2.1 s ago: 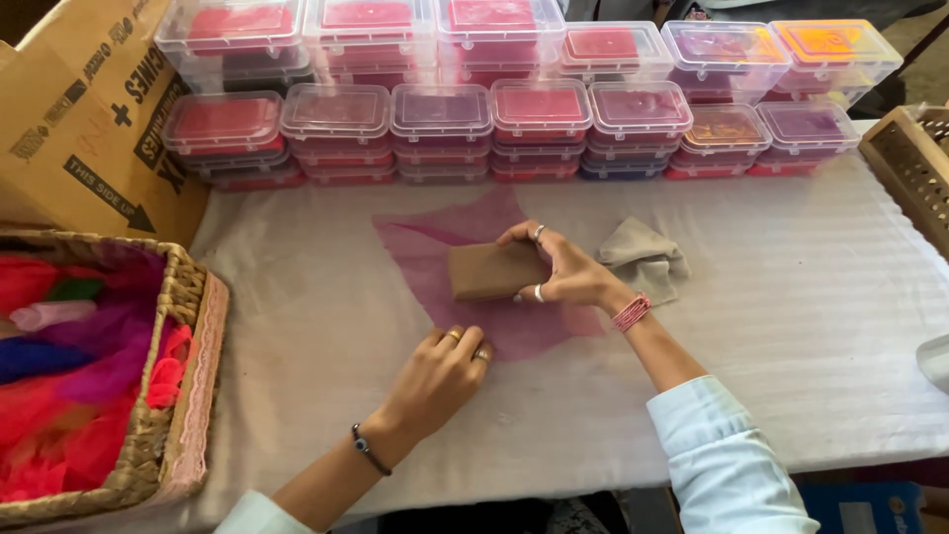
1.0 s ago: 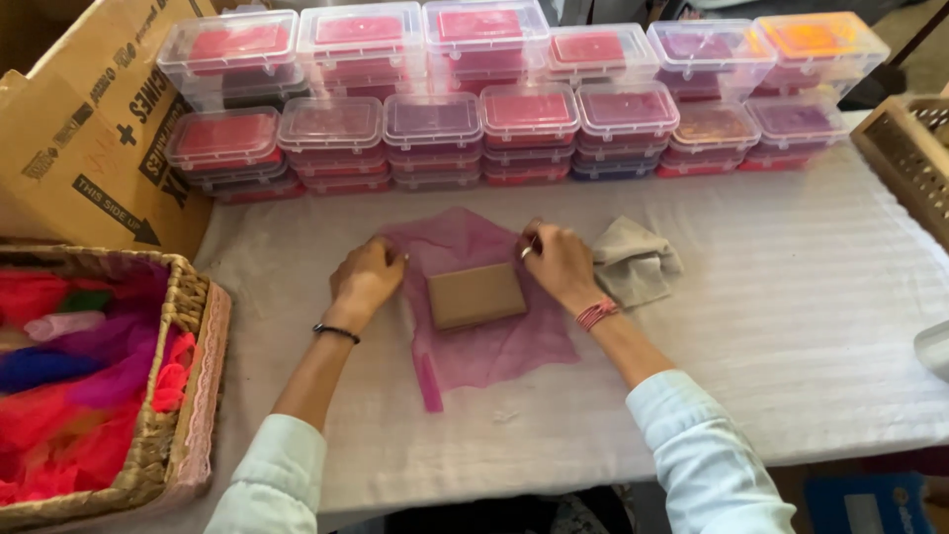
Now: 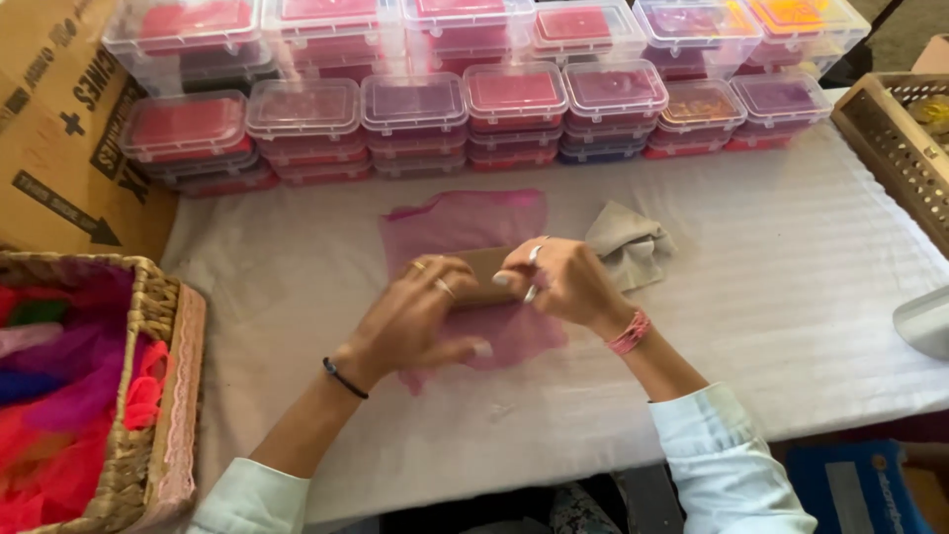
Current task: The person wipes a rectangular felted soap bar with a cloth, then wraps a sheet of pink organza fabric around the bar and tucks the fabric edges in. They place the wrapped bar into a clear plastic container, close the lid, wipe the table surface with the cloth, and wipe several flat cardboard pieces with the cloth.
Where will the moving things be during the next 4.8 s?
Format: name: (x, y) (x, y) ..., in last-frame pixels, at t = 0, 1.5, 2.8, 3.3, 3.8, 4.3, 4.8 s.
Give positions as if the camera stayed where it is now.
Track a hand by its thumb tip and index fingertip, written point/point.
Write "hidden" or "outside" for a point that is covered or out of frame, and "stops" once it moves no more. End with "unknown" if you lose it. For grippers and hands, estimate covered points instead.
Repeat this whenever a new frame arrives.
left hand: (475, 328)/(465, 280) (420, 296)/(426, 283) (430, 277)/(422, 275) (432, 279)/(426, 280) (428, 274)/(421, 272) (399, 257)/(390, 249) (492, 322)/(481, 269)
right hand: (508, 269)/(511, 261) (528, 266)/(528, 254) (523, 249)/(515, 246) (519, 250)/(510, 247) (519, 256)/(518, 249) (520, 258)/(510, 244) (522, 259)/(508, 246)

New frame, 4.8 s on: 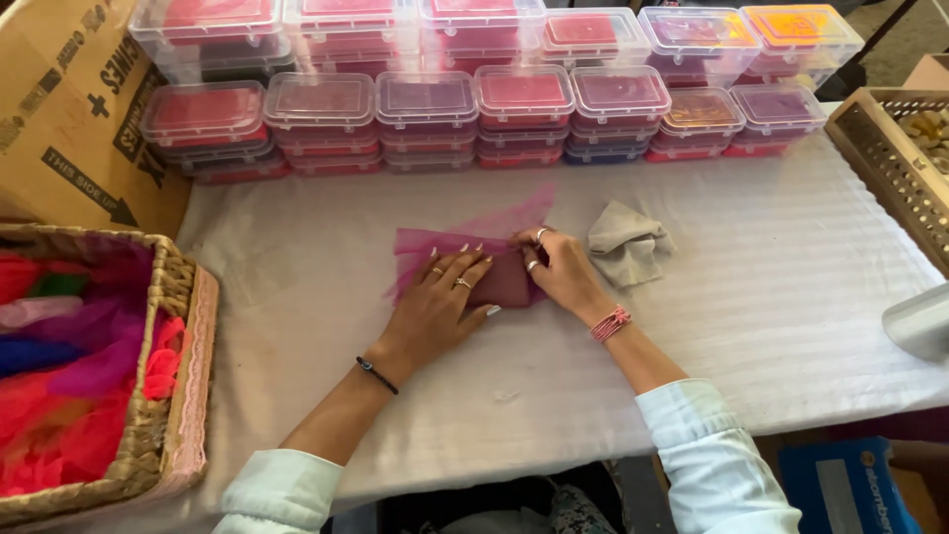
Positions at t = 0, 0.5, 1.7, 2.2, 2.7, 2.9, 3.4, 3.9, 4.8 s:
left hand: (496, 310)/(486, 258) (497, 317)/(488, 257) (500, 320)/(493, 261) (496, 317)/(483, 269) (431, 262)/(431, 247) (435, 268)/(437, 224) (465, 291)/(462, 284) (456, 278)/(460, 267) (469, 302)/(477, 271)
right hand: (526, 251)/(513, 237) (505, 233)/(516, 168) (511, 242)/(512, 226) (502, 293)/(506, 271) (496, 314)/(501, 279) (498, 316)/(499, 284) (500, 314)/(497, 287) (499, 313)/(499, 282) (496, 302)/(491, 273)

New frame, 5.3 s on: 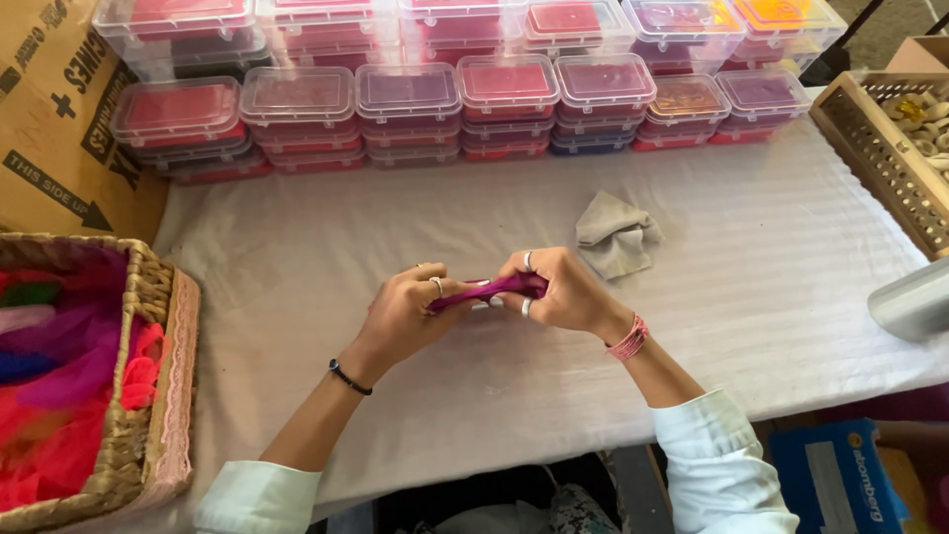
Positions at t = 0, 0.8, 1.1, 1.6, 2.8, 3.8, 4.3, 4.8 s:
brown rectangular soap bar: (479, 297) (481, 297) (478, 294) (477, 285) (484, 287) (499, 243) (468, 273) (457, 282)
pink organza sheet: (480, 294) (481, 293) (478, 289) (477, 281) (474, 286) (481, 238) (455, 268) (448, 277)
left hand: (468, 306)/(479, 284) (469, 306)/(480, 278) (462, 288)/(472, 262) (447, 274)/(455, 252) (402, 285)/(410, 282) (337, 224)/(365, 226) (392, 246)/(419, 238) (387, 247)/(405, 230)
right hand: (500, 303)/(501, 289) (501, 301)/(497, 282) (495, 285)/(491, 264) (505, 267)/(491, 253) (513, 315)/(501, 266) (501, 285)/(518, 243) (478, 315)/(487, 272) (468, 325)/(472, 286)

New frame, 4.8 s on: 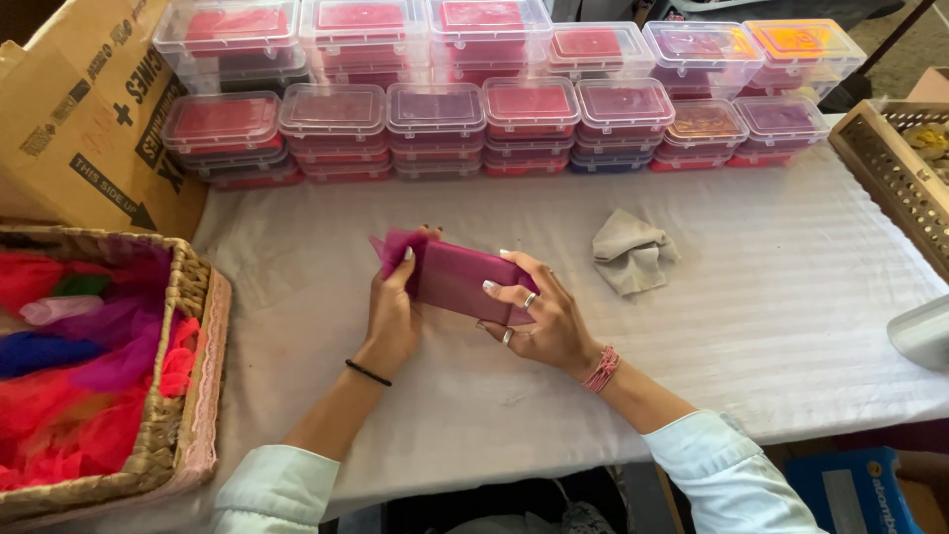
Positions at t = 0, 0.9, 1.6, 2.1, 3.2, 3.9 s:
left hand: (408, 249)/(425, 233) (421, 264)/(423, 248) (429, 254)/(439, 247) (436, 256)/(445, 251) (446, 294)/(460, 257) (451, 281)/(442, 216)
right hand: (481, 326)/(487, 287) (482, 331)/(488, 288) (491, 326)/(498, 287) (492, 327)/(475, 253) (494, 327)/(477, 291) (489, 325)/(474, 261)

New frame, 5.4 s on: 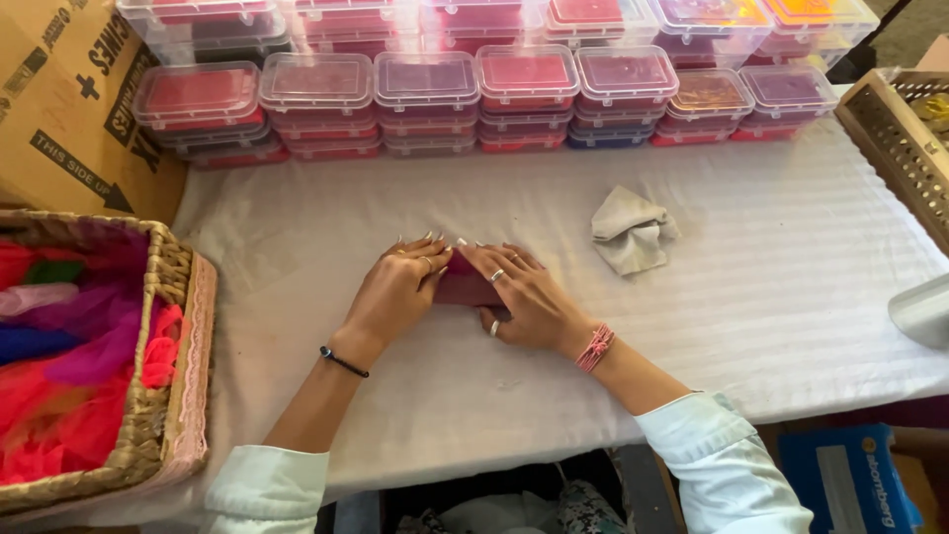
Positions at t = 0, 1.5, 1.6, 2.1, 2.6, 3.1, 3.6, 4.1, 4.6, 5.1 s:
brown rectangular soap bar: (470, 279) (466, 277) (469, 277) (468, 277) (459, 271) (464, 272) (468, 275) (470, 278) (461, 266) (457, 263)
left hand: (437, 272)/(449, 251) (430, 246)/(441, 238) (434, 251)/(450, 249) (446, 257)/(462, 257) (441, 255)/(439, 233) (444, 257)/(443, 228) (446, 258)/(445, 233) (448, 259)/(447, 235) (434, 249)/(432, 228) (431, 249)/(427, 229)
right hand: (481, 311)/(461, 246) (482, 315)/(456, 271) (485, 318)/(454, 279) (488, 309)/(460, 287) (484, 303)/(486, 235) (533, 250)/(519, 236) (575, 227)/(561, 221) (535, 252)/(520, 239) (528, 262)/(515, 252) (537, 253)/(526, 223)

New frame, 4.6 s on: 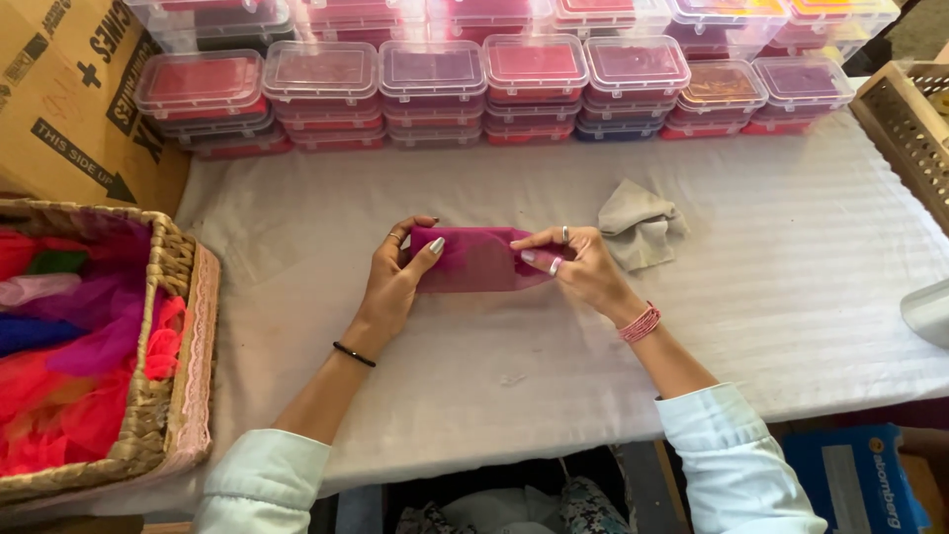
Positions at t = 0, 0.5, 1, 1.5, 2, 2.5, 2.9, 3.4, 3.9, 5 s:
brown rectangular soap bar: (463, 260) (459, 257) (453, 249) (456, 250) (489, 289) (488, 292) (485, 302) (494, 297) (499, 298) (492, 294)
pink organza sheet: (476, 260) (472, 254) (464, 248) (473, 246) (498, 289) (493, 291) (487, 300) (500, 291) stops
left hand: (436, 243)/(433, 222) (432, 243)/(428, 223) (434, 241)/(424, 220) (428, 239)/(424, 220) (475, 282)/(471, 244) (474, 288)/(471, 255) (467, 308)/(472, 258) (481, 322)/(504, 271) (487, 321)/(511, 272) (481, 309)/(501, 264)
right hand: (530, 254)/(516, 245) (539, 245)/(527, 215) (550, 244)/(524, 233) (558, 224)/(548, 205) (521, 255)/(506, 259) (508, 303)/(500, 270) (513, 311)/(497, 272) (515, 276)/(509, 236) (520, 243)/(517, 247) (528, 252)/(526, 222)

